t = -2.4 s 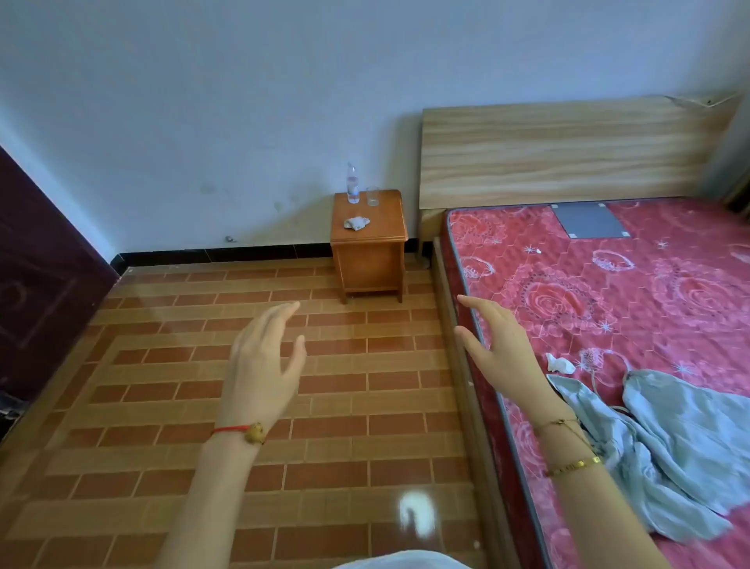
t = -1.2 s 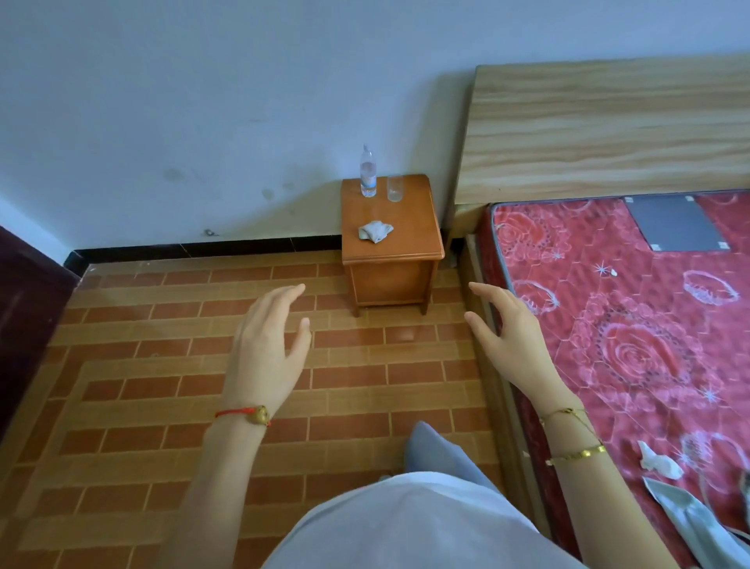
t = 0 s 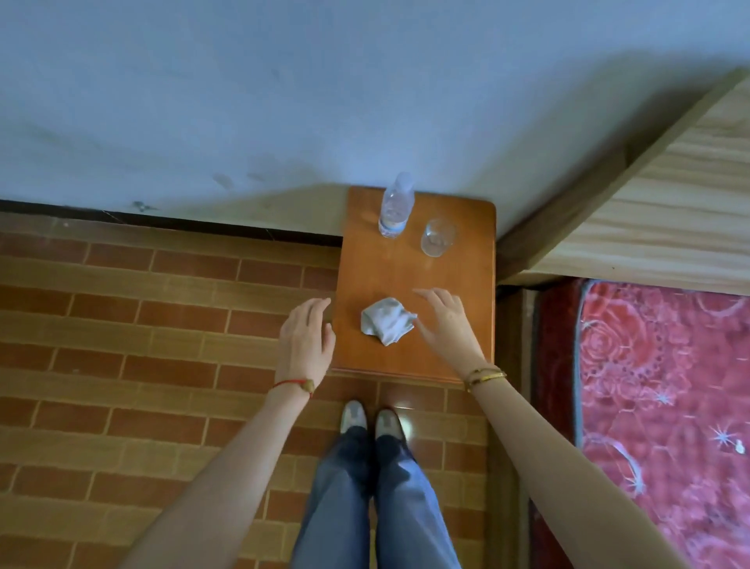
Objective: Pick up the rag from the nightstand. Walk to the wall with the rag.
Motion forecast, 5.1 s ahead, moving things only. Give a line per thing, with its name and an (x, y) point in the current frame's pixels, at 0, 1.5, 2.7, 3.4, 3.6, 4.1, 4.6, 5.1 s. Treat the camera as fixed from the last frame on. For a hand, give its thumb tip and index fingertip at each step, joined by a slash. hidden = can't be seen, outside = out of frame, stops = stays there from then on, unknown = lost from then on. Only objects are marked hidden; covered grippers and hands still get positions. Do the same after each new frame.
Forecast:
crumpled light gray rag: (387, 320) (392, 341) outside outside outside hidden hidden hidden
left hand: (324, 328)/(325, 305) (268, 380)/(273, 352) outside unknown
right hand: (420, 320)/(416, 293) (396, 351)/(401, 322) outside outside unknown

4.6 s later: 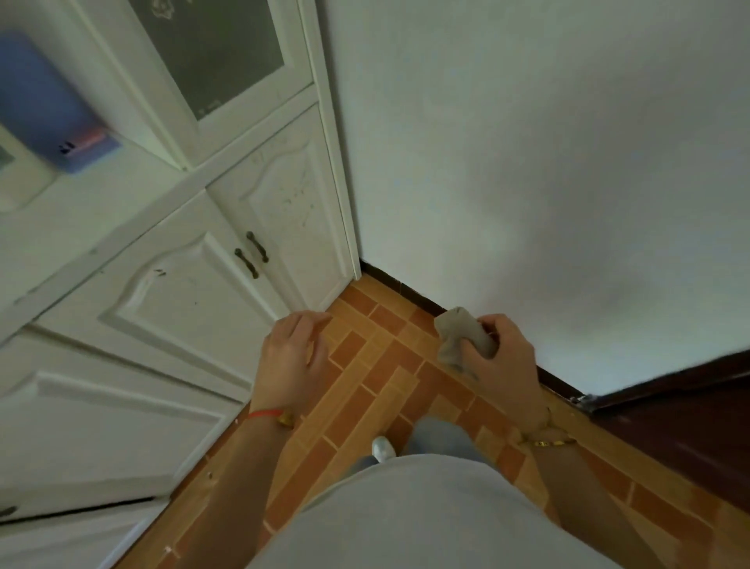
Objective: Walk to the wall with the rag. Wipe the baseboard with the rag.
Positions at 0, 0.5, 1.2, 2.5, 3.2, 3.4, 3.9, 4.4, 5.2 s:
crumpled light gray rag: (463, 338) (402, 246) (386, 206) (372, 288) (372, 285) (369, 284) (380, 291) (380, 291) (385, 287)
left hand: (320, 333)/(326, 320) (296, 235)/(304, 228) (325, 193)/(333, 193) (353, 300)/(356, 294) stops
right hand: (464, 340)/(474, 332) (400, 248)/(410, 243) (386, 208)/(393, 207) (371, 294)/(377, 284) (371, 291)/(375, 287) (367, 290)/(369, 286) (378, 295)/(382, 291) (378, 295)/(382, 292) (387, 285)/(391, 288)

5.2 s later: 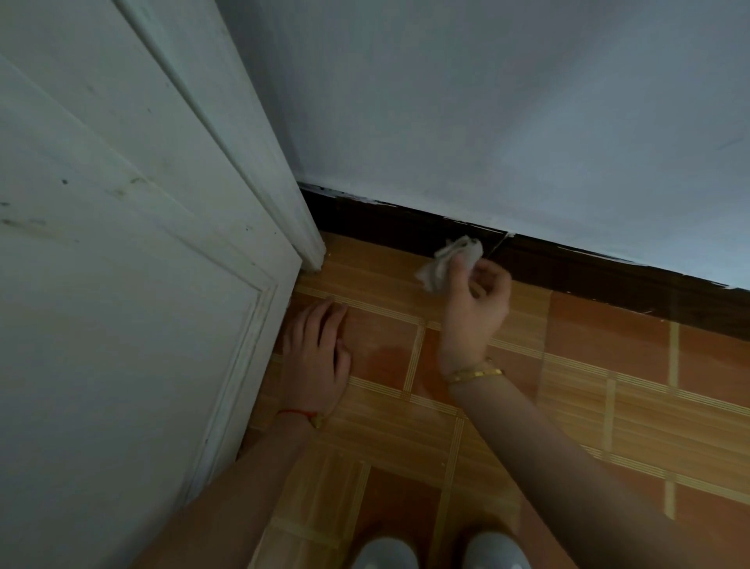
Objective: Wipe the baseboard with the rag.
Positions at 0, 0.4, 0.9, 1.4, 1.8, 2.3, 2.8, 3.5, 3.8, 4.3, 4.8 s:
crumpled light gray rag: (450, 263) (418, 251) (364, 237) (351, 227) (465, 249) (357, 238) (478, 258) (508, 273) (456, 289) (450, 287) (534, 308)
left hand: (337, 342)/(339, 308) (336, 343)/(340, 309) (337, 343)/(339, 307) (338, 344)/(339, 306) (337, 343)/(339, 309) (337, 343)/(339, 309) (338, 344)/(340, 310) (400, 347)/(400, 316) stops
right hand: (460, 257)/(472, 262) (426, 244)/(446, 249) (371, 228)/(389, 233) (360, 220)/(379, 226) (475, 247)/(489, 253) (364, 231)/(380, 237) (491, 252)/(503, 259) (521, 264)/(535, 266) (459, 292)/(460, 274) (448, 304)/(454, 283) (527, 321)/(540, 304)

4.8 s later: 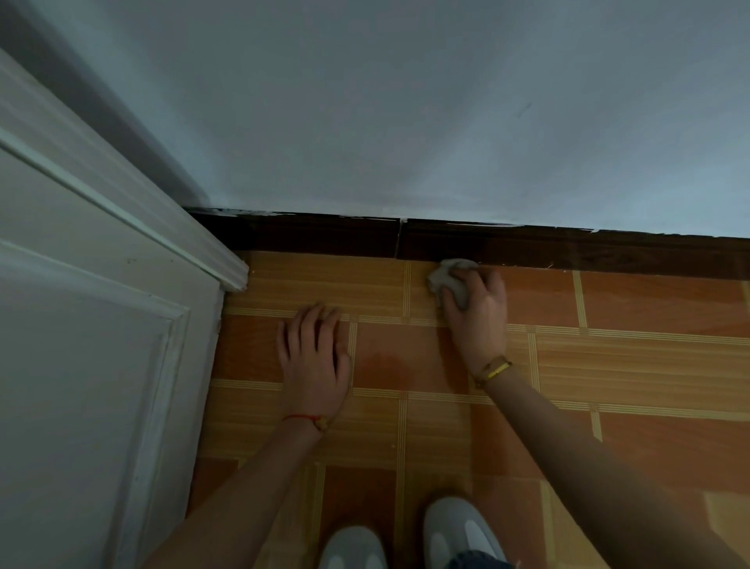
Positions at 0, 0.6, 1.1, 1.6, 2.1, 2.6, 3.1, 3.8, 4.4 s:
crumpled light gray rag: (451, 280) (524, 283) (449, 279) (515, 282) (506, 275) (469, 258) (434, 255) (428, 251) (399, 251)
left hand: (336, 345)/(333, 315) (338, 344)/(333, 315) (380, 339)/(372, 310) (392, 335)/(385, 305) (392, 334)/(386, 305) (392, 336)/(385, 305) stops
right hand: (447, 294)/(456, 276) (517, 291)/(529, 277) (449, 294)/(453, 272) (509, 293)/(519, 275) (509, 269)/(524, 264) (469, 260)/(488, 251) (429, 256)/(446, 245) (422, 256)/(437, 244) (395, 261)/(408, 244)

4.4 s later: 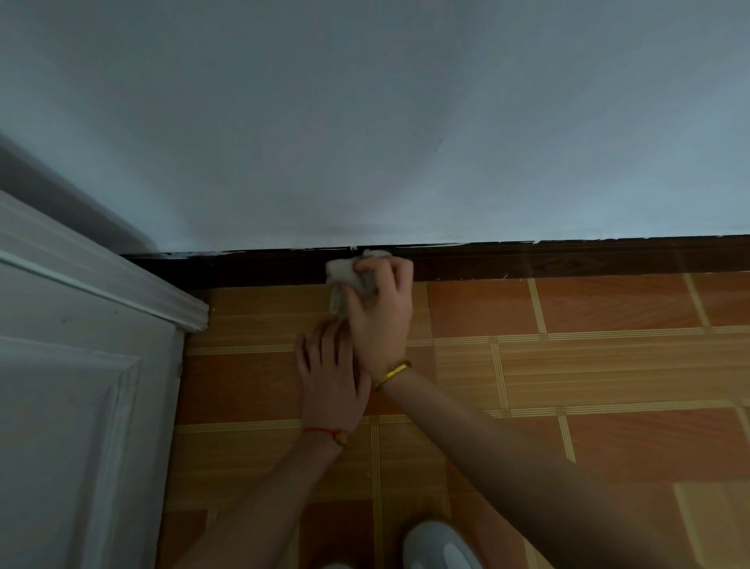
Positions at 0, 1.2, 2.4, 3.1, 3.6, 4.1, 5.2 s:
crumpled light gray rag: (353, 277) (426, 286) (460, 272) (465, 296) (430, 299) (535, 296) (481, 297)
left hand: (362, 361)/(344, 327) (359, 357)/(351, 328) (358, 359)/(350, 329) (358, 358)/(349, 331) (362, 360)/(352, 330) (419, 352)/(409, 323) (422, 350)/(407, 322)
right hand: (350, 287)/(360, 270) (421, 288)/(437, 273) (456, 272)/(477, 263) (474, 308)/(472, 286) (433, 312)/(432, 292) (540, 304)/(544, 283) (494, 315)/(489, 294)

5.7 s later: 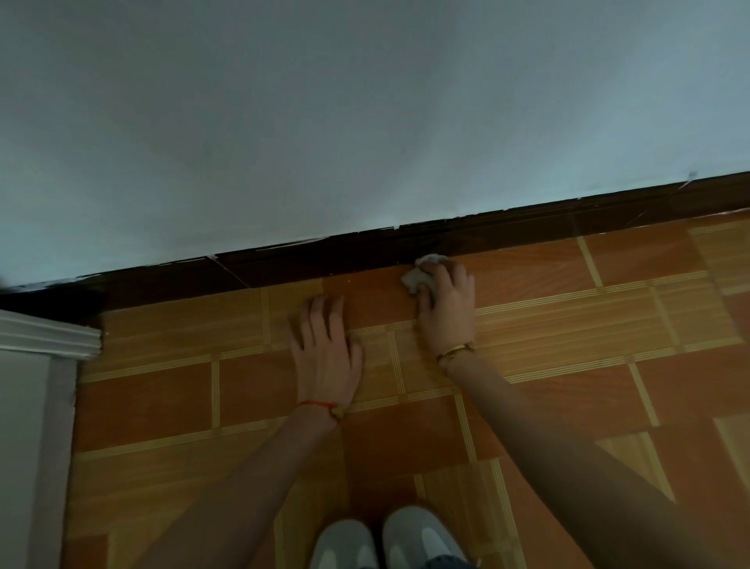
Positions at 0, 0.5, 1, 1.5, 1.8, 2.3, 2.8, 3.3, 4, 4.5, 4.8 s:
crumpled light gray rag: (423, 275) (496, 266) (414, 272) (399, 260) (422, 253) (475, 239) (438, 244) (368, 263) (380, 256) (405, 280) (416, 280)
right hand: (428, 290)/(428, 270) (500, 276)/(508, 262) (417, 275)/(425, 258) (397, 255)/(419, 243) (415, 251)/(437, 240) (470, 241)/(491, 230) (439, 251)/(453, 236) (374, 277)/(373, 262) (381, 266)/(387, 253) (408, 295)/(404, 267) (431, 293)/(427, 269)

